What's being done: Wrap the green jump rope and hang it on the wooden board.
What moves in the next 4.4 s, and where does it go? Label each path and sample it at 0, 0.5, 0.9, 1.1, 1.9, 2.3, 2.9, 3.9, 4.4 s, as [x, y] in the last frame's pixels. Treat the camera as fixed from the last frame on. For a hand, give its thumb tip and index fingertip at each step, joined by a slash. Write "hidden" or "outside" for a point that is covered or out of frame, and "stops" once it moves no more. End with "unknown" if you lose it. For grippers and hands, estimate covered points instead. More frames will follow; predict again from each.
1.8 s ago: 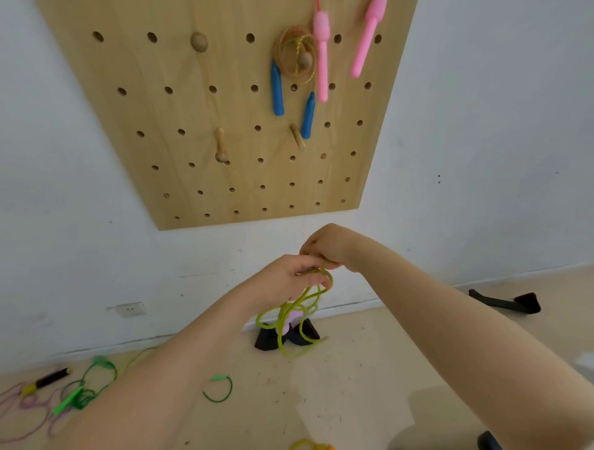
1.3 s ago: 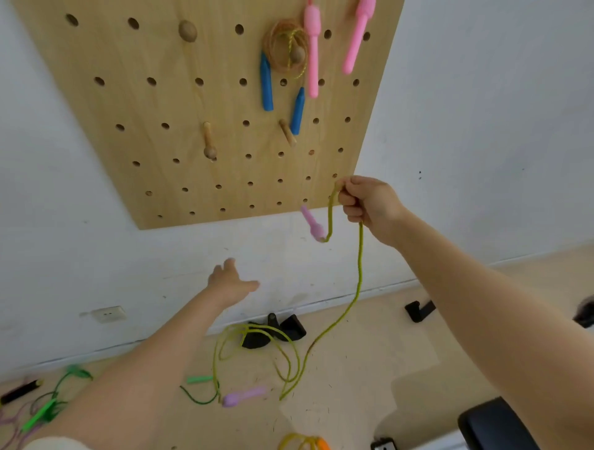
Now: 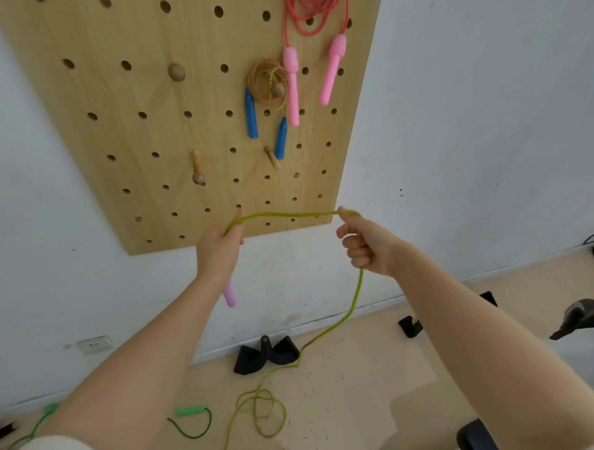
green jump rope with purple handles: [288, 215] [286, 266] [303, 273] [324, 259] [345, 253] [362, 232] [366, 208] [298, 245] [330, 274]
left hand: [243, 210]/[243, 240] [272, 220]/[281, 196] [309, 237]/[312, 271] [324, 227]/[326, 273] [337, 219]/[350, 202] [348, 232]/[364, 243] [350, 219]/[364, 236] [274, 206]/[303, 204] [318, 244]/[328, 258]
right hand: [337, 211]/[344, 236] [311, 286]/[327, 298] [308, 255]/[319, 241] [324, 257]/[316, 253] [371, 282]/[357, 288] [367, 285]/[374, 291] [352, 246]/[366, 253] [348, 285]/[354, 311] [331, 263]/[343, 258]

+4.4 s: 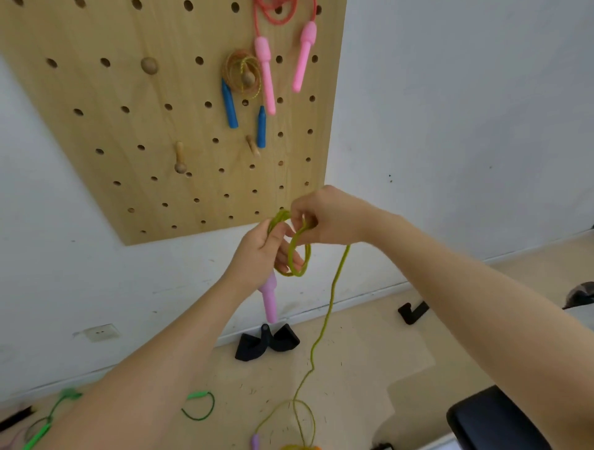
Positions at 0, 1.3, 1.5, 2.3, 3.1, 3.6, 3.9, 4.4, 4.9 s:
green jump rope with purple handles: [293, 249] [281, 223] [229, 202] [302, 238] [277, 216] [285, 198] [294, 170] [307, 199] [247, 185]
left hand: [281, 221]/[293, 234] [250, 188]/[271, 194] [201, 178]/[216, 153] [304, 206]/[297, 233] [280, 190]/[292, 187] [296, 204]/[292, 205] [309, 165]/[303, 193] [296, 166]/[292, 197] [263, 190]/[259, 192]
right hand: [294, 238]/[303, 232] [285, 182]/[283, 217] [296, 255]/[304, 275] [289, 212]/[308, 201] [297, 243]/[309, 268] [306, 225]/[307, 230] [296, 180]/[318, 182] [300, 158]/[305, 181] [270, 252]/[264, 254]

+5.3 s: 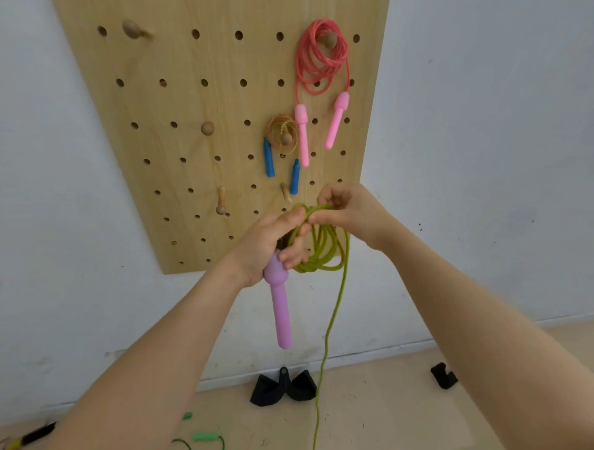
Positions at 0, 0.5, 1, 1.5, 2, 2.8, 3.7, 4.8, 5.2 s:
green jump rope with purple handles: [317, 243] [258, 216] [349, 264] [310, 220] [368, 275] [343, 285] [300, 256] [211, 174] [209, 129]
left hand: [311, 208]/[300, 237] [272, 209]/[283, 231] [323, 228]/[340, 271] [324, 216]/[330, 242] [352, 236]/[362, 277] [340, 257]/[343, 293] [294, 245]/[281, 275] [207, 167]/[206, 163] [200, 118]/[200, 112]
right hand: [302, 218]/[319, 214] [308, 302]/[288, 285] [339, 224]/[346, 242] [338, 292]/[332, 300] [362, 236]/[368, 257] [343, 269]/[368, 263] [303, 266]/[291, 266] [216, 165]/[214, 157] [213, 119]/[217, 110]

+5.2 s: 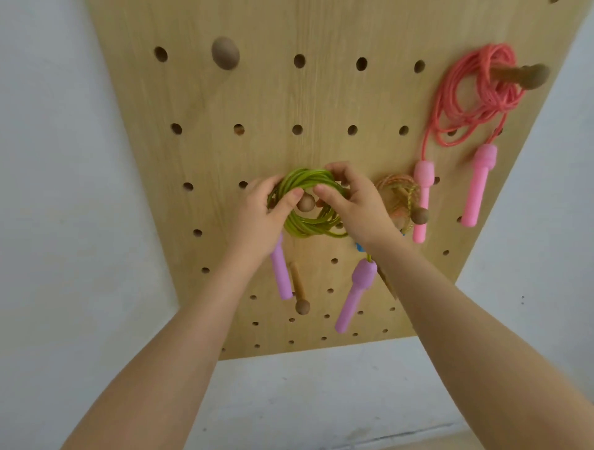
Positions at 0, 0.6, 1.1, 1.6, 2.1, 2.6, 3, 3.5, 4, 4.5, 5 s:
green jump rope with purple handles: [308, 202] [301, 200] [299, 203] [299, 203] [299, 203] [297, 202] [296, 196] [294, 202] [294, 199] [318, 226] [388, 297]
left hand: [296, 184]/[288, 171] [293, 213]/[253, 175] [319, 373]/[269, 348] [357, 440]/[313, 407] [288, 252]/[268, 216] [296, 226]/[286, 206] [302, 238]/[310, 234] [285, 198]/[271, 181] [281, 192]/[274, 176] [301, 217]/[294, 209] [371, 242]/[368, 269]
right hand: [313, 186]/[320, 173] [310, 210]/[329, 182] [388, 353]/[392, 308] [428, 397]/[412, 357] [346, 247]/[344, 226] [327, 259]/[330, 259] [305, 225]/[298, 221] [303, 173]/[308, 165] [313, 166]/[303, 179] [318, 196]/[317, 208] [378, 248]/[377, 272]

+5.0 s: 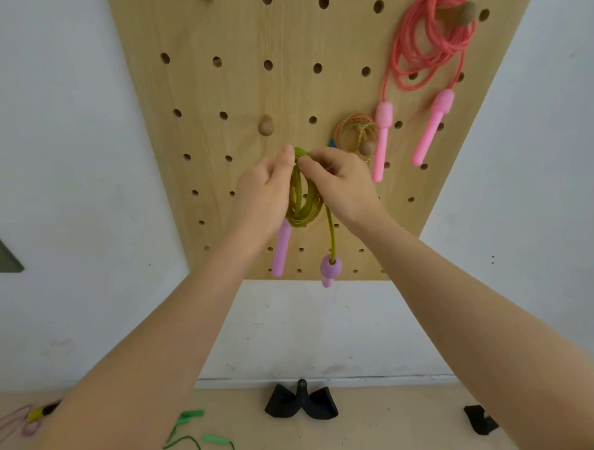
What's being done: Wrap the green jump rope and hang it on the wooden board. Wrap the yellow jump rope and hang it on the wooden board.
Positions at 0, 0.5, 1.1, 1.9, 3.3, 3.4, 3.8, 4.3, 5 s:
green jump rope with purple handles: [304, 190] [293, 169] [272, 130] stops
yellow jump rope with orange handles: outside outside outside outside outside outside outside outside [464, 382]
left hand: [287, 140]/[297, 173] [291, 144]/[293, 148] [262, 120]/[266, 102] [261, 155]/[253, 98] outside outside outside [327, 409]/[341, 431] [428, 273]/[449, 283]
right hand: [302, 153]/[301, 173] [297, 130]/[305, 114] [277, 113]/[276, 103] [296, 137]/[301, 96] outside outside outside [332, 438]/[337, 432] [402, 290]/[387, 283]

